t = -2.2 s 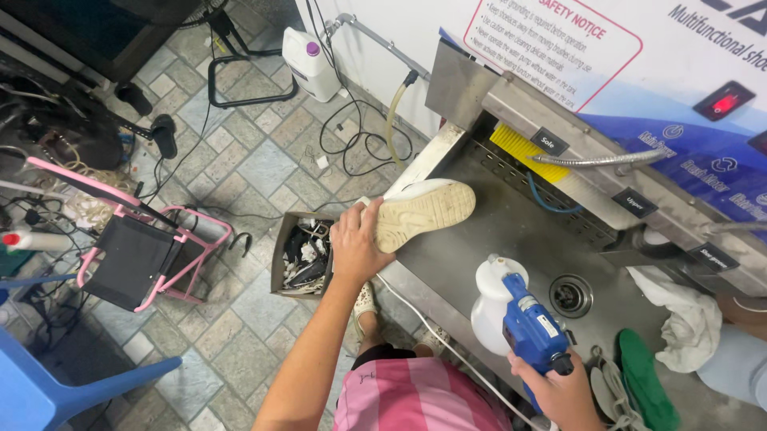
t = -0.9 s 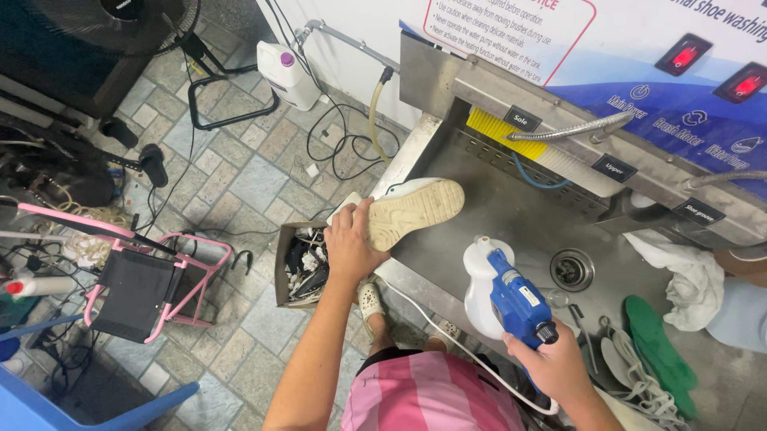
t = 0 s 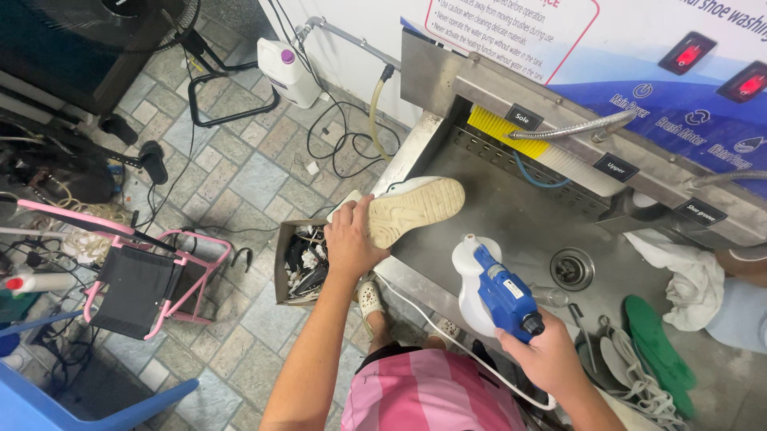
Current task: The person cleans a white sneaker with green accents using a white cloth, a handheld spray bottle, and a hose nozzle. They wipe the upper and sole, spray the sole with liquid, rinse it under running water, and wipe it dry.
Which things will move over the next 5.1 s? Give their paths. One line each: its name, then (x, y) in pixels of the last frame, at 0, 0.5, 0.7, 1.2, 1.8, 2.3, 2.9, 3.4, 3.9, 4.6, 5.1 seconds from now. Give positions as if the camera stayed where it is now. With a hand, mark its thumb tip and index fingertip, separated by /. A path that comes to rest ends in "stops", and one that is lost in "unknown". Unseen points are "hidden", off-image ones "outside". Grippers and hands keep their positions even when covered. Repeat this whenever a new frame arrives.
blue spray gun with white tank: (500, 295) (497, 300) (495, 297) (500, 300) (503, 295) (511, 290) (522, 287) (486, 306) (466, 310) (453, 312) (448, 318)
left hand: (385, 251)/(370, 196) (389, 254)/(369, 195) (390, 253)/(369, 195) (392, 252)/(369, 195) (403, 262)/(367, 195) (406, 261)/(368, 196) (404, 263)/(368, 196) (390, 245)/(370, 205) (374, 222)/(372, 201) (370, 217)/(373, 200) (368, 218)/(372, 198)
right hand: (500, 334)/(505, 326) (497, 337)/(500, 322) (493, 335)/(497, 316) (502, 339)/(506, 324) (501, 333)/(508, 325) (509, 328)/(516, 321) (520, 324)/(525, 320) (497, 348)/(499, 322) (468, 350)/(474, 333) (453, 352)/(459, 337) (449, 360)/(455, 339)

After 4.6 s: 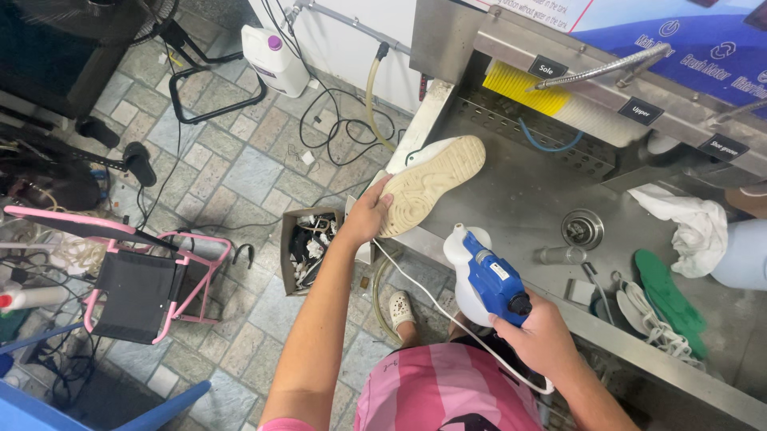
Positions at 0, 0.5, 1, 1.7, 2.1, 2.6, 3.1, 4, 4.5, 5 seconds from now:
white sneaker with green accents: (429, 183) (429, 183) (429, 183) (437, 182) (431, 200) (387, 194) (381, 208) (404, 197) stops
blue spray gun with white tank: (489, 279) (485, 286) (481, 285) (525, 294) (558, 298) (571, 295) (556, 287) (547, 272) (546, 271) (537, 267)
left hand: (390, 195)/(391, 178) (389, 196)/(390, 176) (387, 195)/(390, 176) (415, 208)/(434, 182) (447, 212)/(452, 168) (399, 212)/(386, 214) (393, 218)/(392, 197) (412, 217)/(409, 170) (402, 217)/(402, 171) (402, 216)/(401, 171)
right hand: (494, 318)/(497, 303) (491, 325)/(494, 305) (488, 323)/(491, 301) (522, 332)/(525, 320) (553, 336)/(558, 327) (564, 330)/(564, 316) (552, 317)/(553, 295) (554, 311)/(554, 299) (555, 312)/(558, 303) (547, 307)/(549, 294)

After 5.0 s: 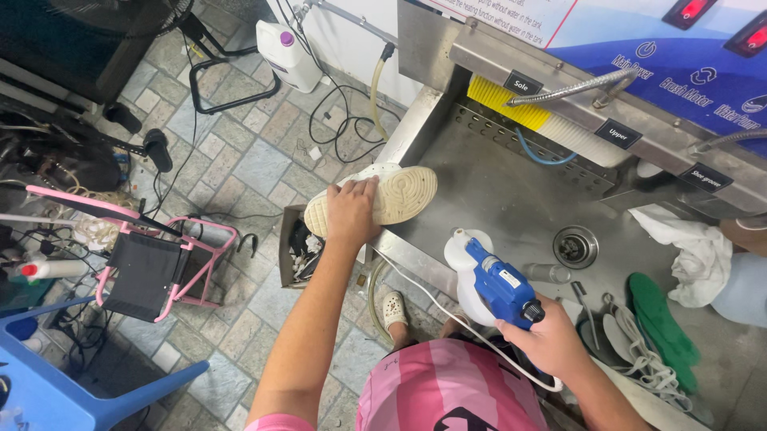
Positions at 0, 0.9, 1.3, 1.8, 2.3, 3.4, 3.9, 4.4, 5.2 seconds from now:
blue spray gun with white tank: (495, 283) (480, 283) (475, 282) (466, 284) (485, 281) (496, 295) (509, 284) (518, 272) (486, 291)
left hand: (372, 221)/(373, 176) (378, 230)/(368, 181) (376, 232)/(367, 190) stops
right hand: (500, 324)/(504, 311) (487, 323)/(488, 305) (482, 321)/(483, 302) (475, 321)/(477, 295) (486, 318)/(491, 307) (505, 335)/(508, 319) (511, 322)/(516, 318) (516, 309)/(519, 307) (493, 330)/(500, 325)

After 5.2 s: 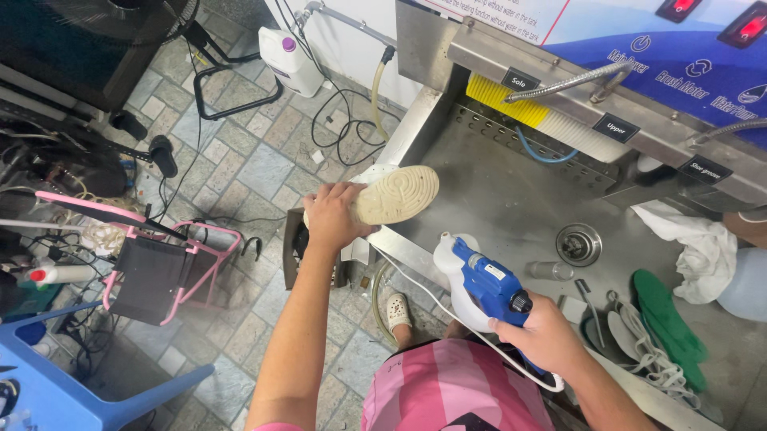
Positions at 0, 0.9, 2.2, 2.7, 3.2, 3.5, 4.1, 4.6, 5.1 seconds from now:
white sneaker with green accents: (375, 199) (374, 198) (395, 189) (406, 176) (437, 192) (465, 197) (476, 206) (481, 201) (477, 194)
blue spray gun with white tank: (485, 285) (480, 281) outside hidden hidden hidden hidden hidden hidden
small clear bottle: (549, 271) (549, 271) (549, 271) (549, 271) (549, 271) (549, 271) (541, 244) (519, 208) (537, 241)
left hand: (372, 232)/(363, 188) (372, 232)/(358, 188) (374, 198)/(393, 188) (401, 200)/(406, 175) (439, 215)/(435, 182) (470, 218)/(452, 183) (497, 239)/(454, 194) (504, 237)/(461, 189) (489, 202)/(452, 184)
right hand: (492, 323)/(500, 318) (487, 319)/(489, 317) outside unknown

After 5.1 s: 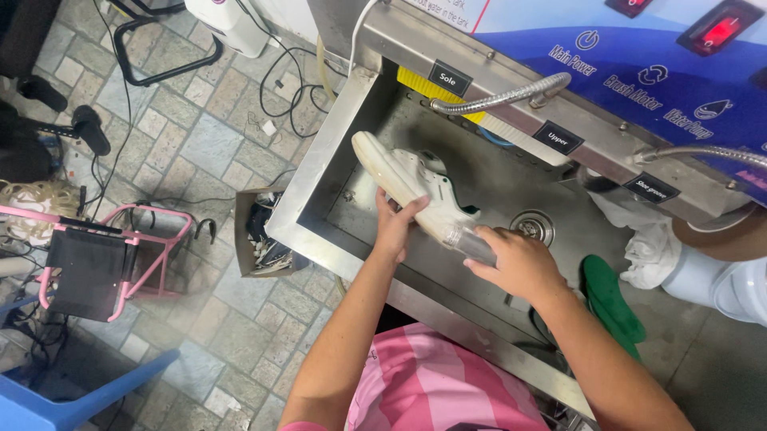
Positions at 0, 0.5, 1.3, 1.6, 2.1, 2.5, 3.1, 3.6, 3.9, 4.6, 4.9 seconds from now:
white sneaker with green accents: (413, 192) (380, 210) (305, 260) (307, 255) (310, 227) (318, 220) (320, 217) (314, 217) stops
small clear bottle: (471, 244) (502, 254) (476, 229) stops
small white sponge: (518, 303) hidden hidden (486, 296) (362, 202) (344, 199) (324, 214) (336, 190) (337, 196) (309, 213) (330, 195)
left hand: (424, 202)/(389, 180) (391, 219)/(366, 212) (306, 264)/(254, 287) (327, 277)/(297, 240) (321, 255)/(299, 230) (317, 253)/(299, 221) (316, 256)/(301, 216) (315, 262)/(297, 217) stops
right hand: (467, 262)/(477, 228) (488, 263)/(495, 240) (498, 319)/(504, 287) (483, 305)/(490, 278) (364, 215)/(378, 196) (348, 214)/(355, 195) (335, 234)/(334, 217) (342, 214)/(340, 199) (341, 217)/(339, 203) (323, 229)/(323, 219) (336, 210)/(337, 200)

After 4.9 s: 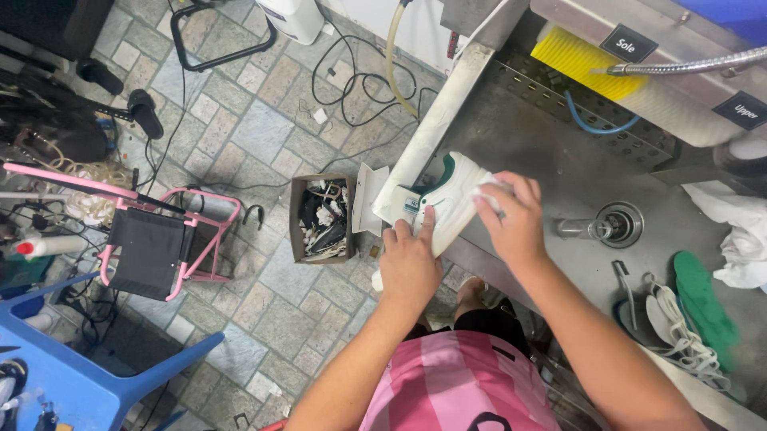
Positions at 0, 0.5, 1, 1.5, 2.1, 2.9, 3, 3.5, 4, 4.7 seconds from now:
white sneaker with green accents: (440, 213) (440, 210) (432, 207) (403, 179) (403, 189) (407, 170) (410, 174) (412, 177) (408, 173) (407, 164)
small white sponge: (489, 190) (450, 232) (482, 185) (432, 179) (450, 150) (428, 181) (412, 237) (429, 208) (407, 240) (407, 230)
left hand: (431, 260)/(425, 209) (429, 259)/(426, 207) (425, 259)/(426, 205) (404, 233)/(395, 181) (407, 243)/(395, 186) (412, 242)/(395, 219) (413, 243)/(399, 218) stops
right hand: (472, 206)/(474, 195) (451, 236)/(454, 224) (464, 204)/(467, 193) (425, 198)/(427, 183) (442, 173)/(441, 160) (421, 202)/(420, 188) (414, 243)/(409, 231) (420, 228)/(416, 218) (413, 242)/(408, 235) (412, 233)/(405, 226)

